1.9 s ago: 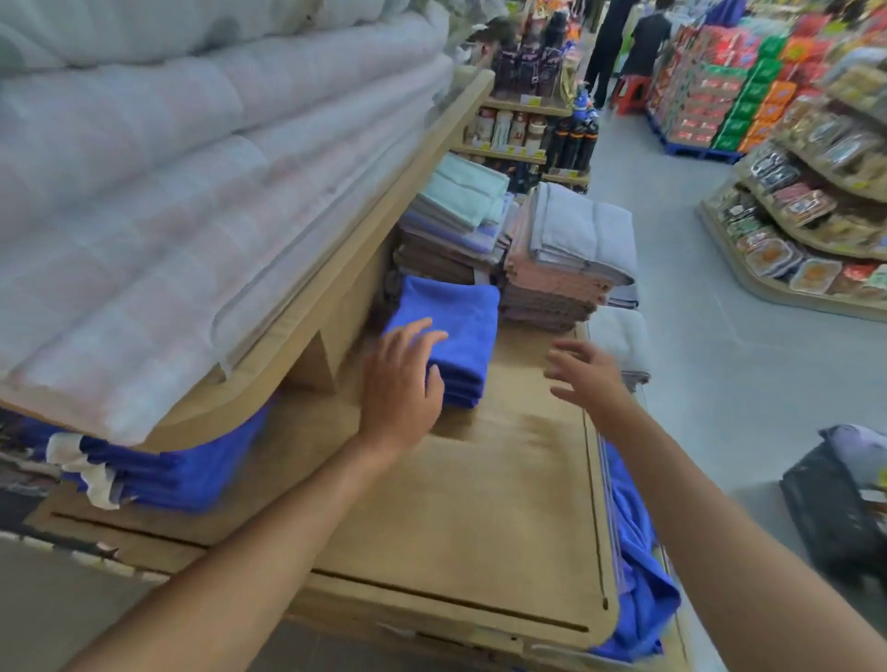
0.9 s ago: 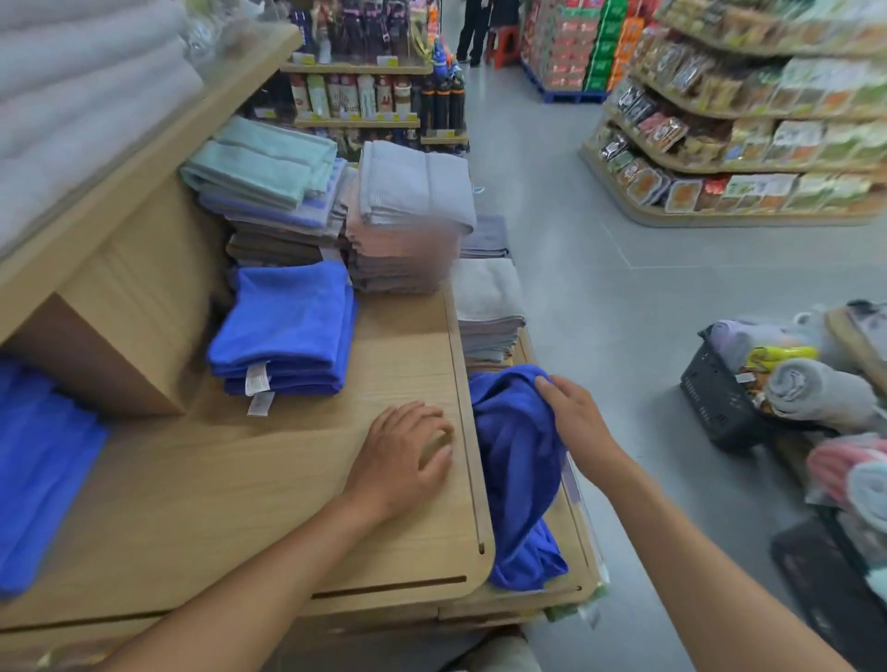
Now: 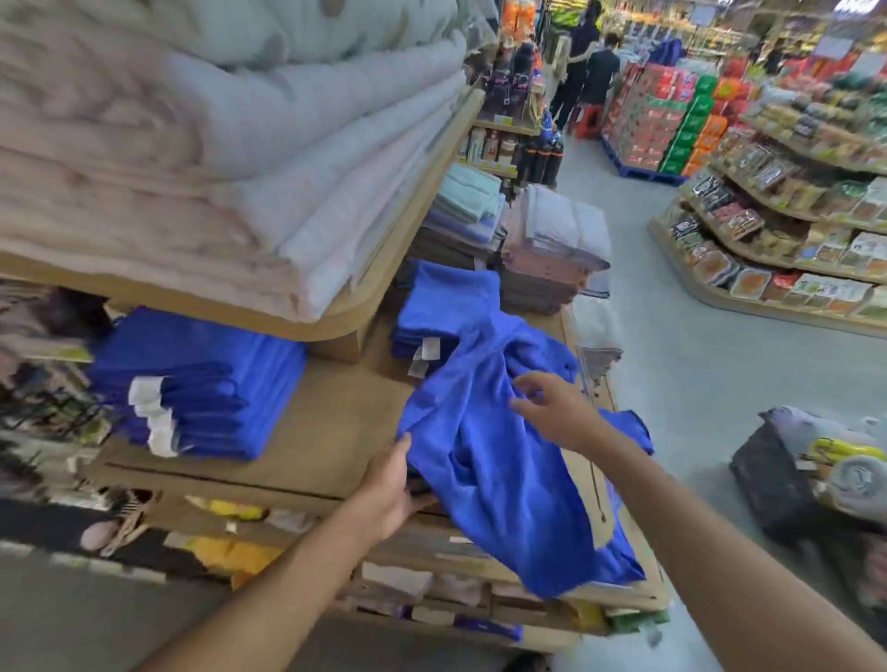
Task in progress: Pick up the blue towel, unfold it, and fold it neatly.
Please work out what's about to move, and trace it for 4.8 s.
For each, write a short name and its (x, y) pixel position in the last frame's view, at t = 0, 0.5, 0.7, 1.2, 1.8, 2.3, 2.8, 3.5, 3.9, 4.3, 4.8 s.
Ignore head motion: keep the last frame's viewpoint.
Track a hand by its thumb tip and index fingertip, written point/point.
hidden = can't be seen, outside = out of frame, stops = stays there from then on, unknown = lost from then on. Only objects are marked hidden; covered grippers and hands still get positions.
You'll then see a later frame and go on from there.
blue towel: (496, 443) (472, 444) (470, 445) (479, 448) (499, 449) (505, 431) (490, 453) (487, 457) (480, 459) (490, 455) (624, 511)
left hand: (417, 435)/(437, 440) (361, 425)/(360, 424) (382, 455)/(380, 441) (373, 504)/(401, 472) (495, 351)/(475, 360) (463, 328)/(482, 323) (405, 464)/(436, 451) (432, 443)/(438, 449) (448, 434)/(458, 439) (455, 380)/(466, 379) (540, 220)/(563, 221)
right hand: (514, 405)/(521, 402) (521, 488)/(530, 459) (517, 489)/(523, 453) (437, 487)/(456, 513) (475, 471)/(467, 475) (485, 480)/(486, 492) (470, 489)/(472, 503) (450, 486)/(447, 479) (454, 440)/(462, 439) (472, 419)/(481, 417) (604, 403)/(586, 401)

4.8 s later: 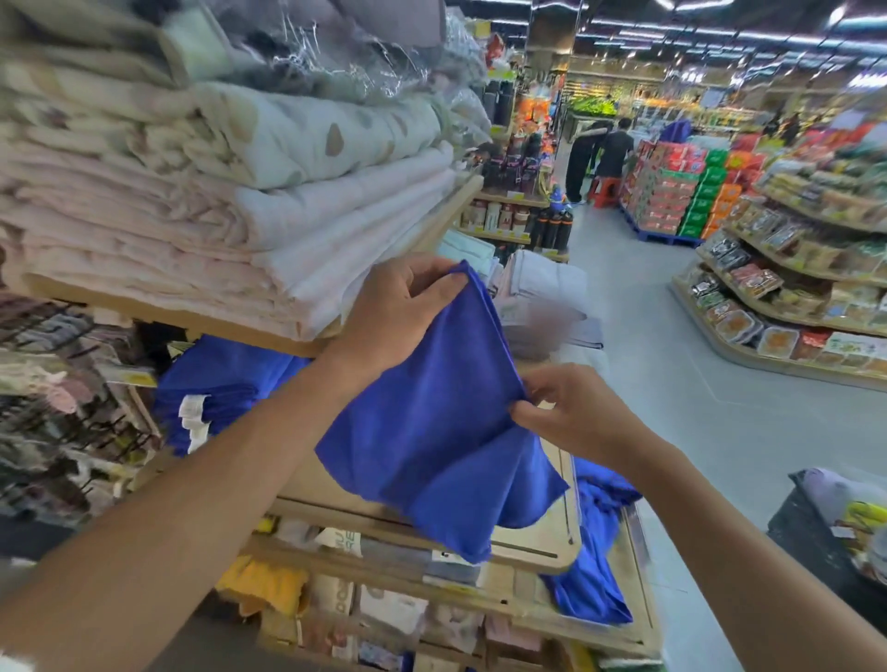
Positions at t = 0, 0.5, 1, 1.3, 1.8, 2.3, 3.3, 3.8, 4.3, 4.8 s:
blue towel: (437, 416) (453, 394) (475, 440) (454, 554) (442, 497) stops
left hand: (460, 273)/(471, 273) (408, 174)/(424, 177) (314, 288)/(325, 286) (290, 429)/(300, 426) (332, 404)/(336, 403) (346, 418)/(355, 407) (312, 529)/(313, 531) (323, 570)/(327, 578) (319, 560)/(330, 572) (321, 560)/(331, 569)
right hand: (521, 407)/(516, 410) (593, 417)/(599, 433) (656, 414)/(642, 392) (614, 506)/(605, 479) (554, 445)/(553, 445) (511, 449)/(521, 423) (465, 514)/(479, 485) stops

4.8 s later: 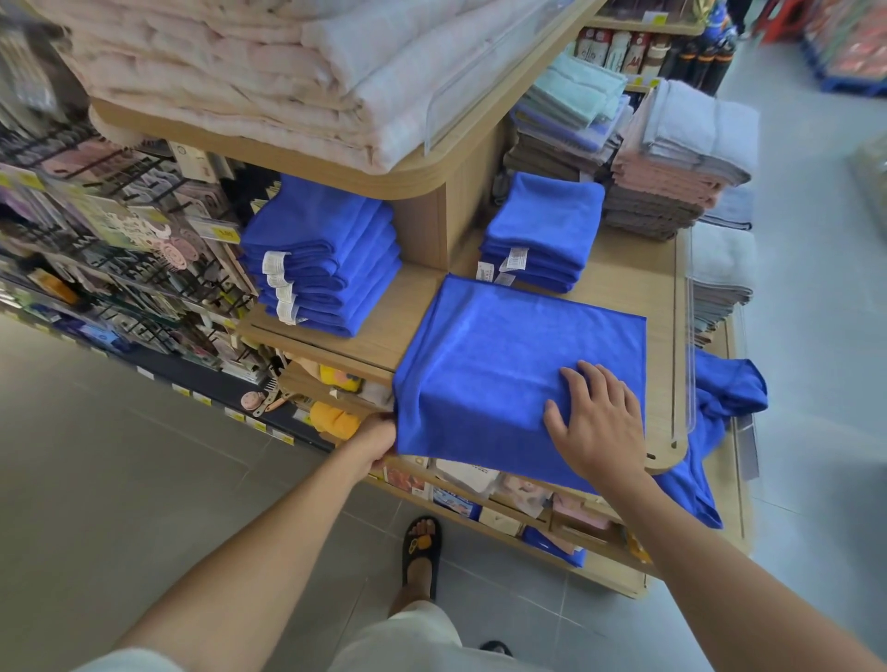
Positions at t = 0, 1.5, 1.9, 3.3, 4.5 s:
blue towel: (520, 378) (521, 374) (518, 373) (531, 325) (518, 361)
left hand: (402, 422)/(411, 431) (445, 351)/(435, 318) (448, 326)/(436, 295) (428, 217)/(434, 217) (485, 350)/(485, 318)
right hand: (554, 401)/(571, 375) (556, 377)/(583, 344) (569, 361)/(583, 349) (667, 240)/(671, 239) (562, 368)/(585, 340)

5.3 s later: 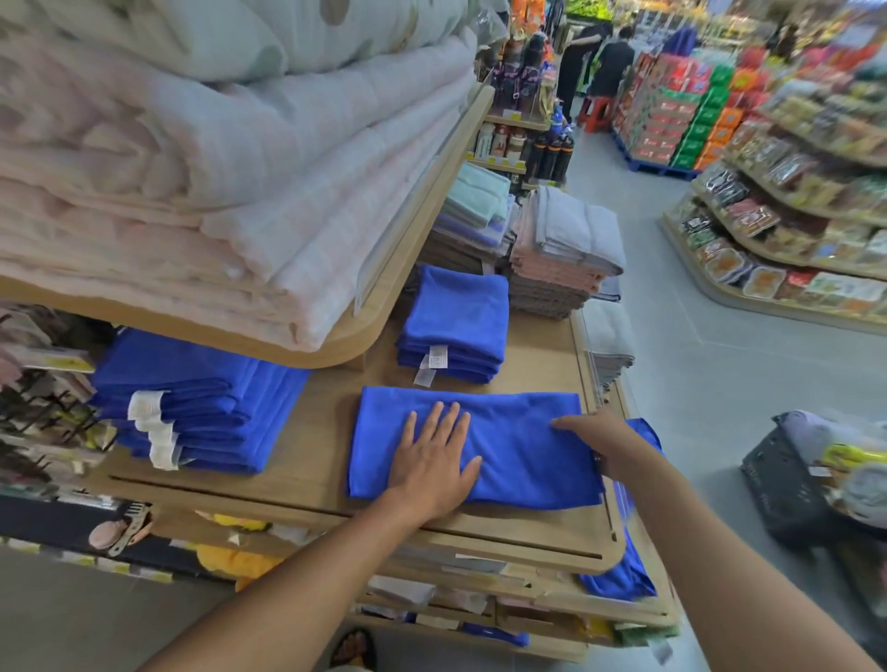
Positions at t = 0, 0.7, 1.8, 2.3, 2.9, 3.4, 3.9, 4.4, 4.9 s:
blue towel: (478, 446) (440, 439) (421, 439) (486, 344) (467, 296) stops
blue towel: (628, 533) (628, 533) (628, 533) (628, 533) (628, 533) (628, 533) (631, 483) (699, 487) outside
left hand: (477, 454)/(461, 408) (386, 410)/(395, 395) (382, 426)/(352, 383) (449, 347)/(450, 332) (420, 304)/(403, 294) (555, 466)/(558, 435) (584, 498)/(576, 457) (589, 498)/(580, 458) (716, 416)/(670, 341)
right hand: (549, 423)/(564, 428) (445, 366)/(460, 357) (427, 422)/(437, 408) (498, 325)/(499, 308) (496, 300)/(507, 291) (627, 408)/(617, 400) (599, 536)/(611, 533) (677, 414)/(678, 416) outside

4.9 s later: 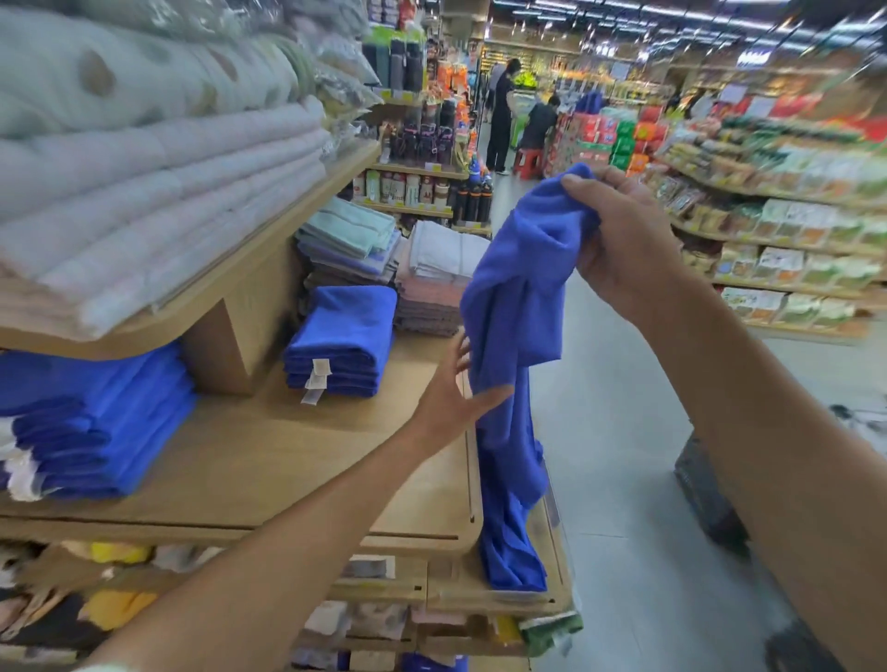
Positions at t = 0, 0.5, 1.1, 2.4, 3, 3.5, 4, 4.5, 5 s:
blue towel: (516, 339) (504, 219) (562, 182) (379, 481) (339, 458) (355, 475) (345, 508) (346, 484) (354, 448)
left hand: (509, 388)/(478, 331) (450, 111)/(467, 122) (549, 114)/(551, 129) (323, 319)/(325, 323) (331, 359)/(322, 316) (275, 601)/(276, 587) (340, 625)/(337, 613) (353, 490)/(377, 491) (336, 402)/(339, 381)
right hand: (562, 183)/(567, 184) outside outside (492, 336)/(522, 334) (429, 358)/(460, 318) (376, 497)/(391, 462) (374, 496)/(388, 457) (368, 571)/(384, 495) (442, 451)/(432, 443)

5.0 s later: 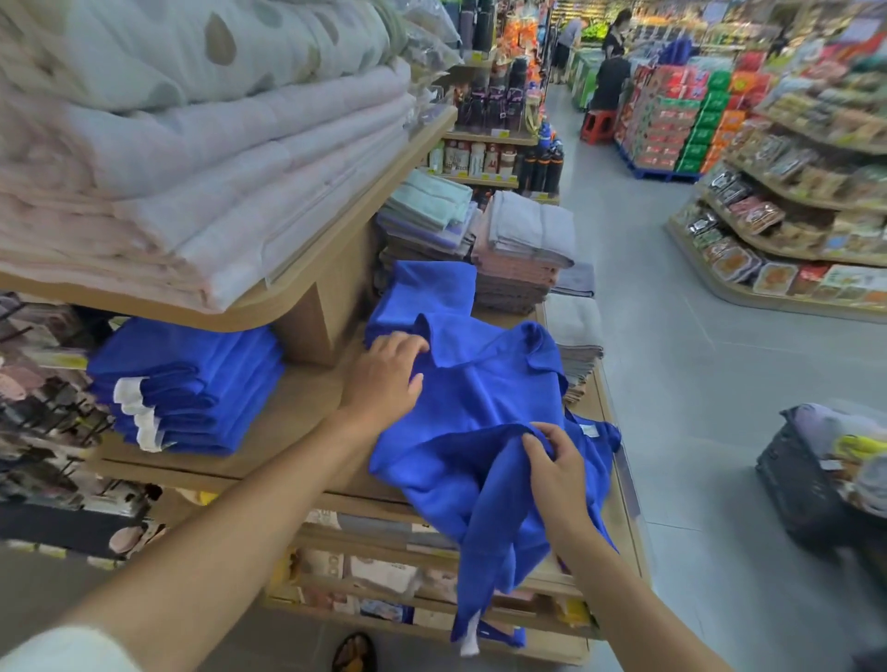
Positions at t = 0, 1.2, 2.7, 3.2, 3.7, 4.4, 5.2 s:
blue towel: (478, 436) (501, 454) (442, 320) (453, 304) (456, 333) (424, 466) (386, 567)
left hand: (421, 380)/(423, 358) (506, 355)/(519, 340) (402, 29)/(416, 17) (377, 24)/(383, 16) (267, 105)/(274, 106) (231, 324)/(241, 324) (231, 418)/(236, 421)
right hand: (529, 436)/(521, 427) (513, 339)/(531, 355) (557, 386)/(565, 373) (593, 355)/(604, 339) (680, 287)/(685, 347) (613, 390)/(615, 395) (560, 433)/(559, 455)

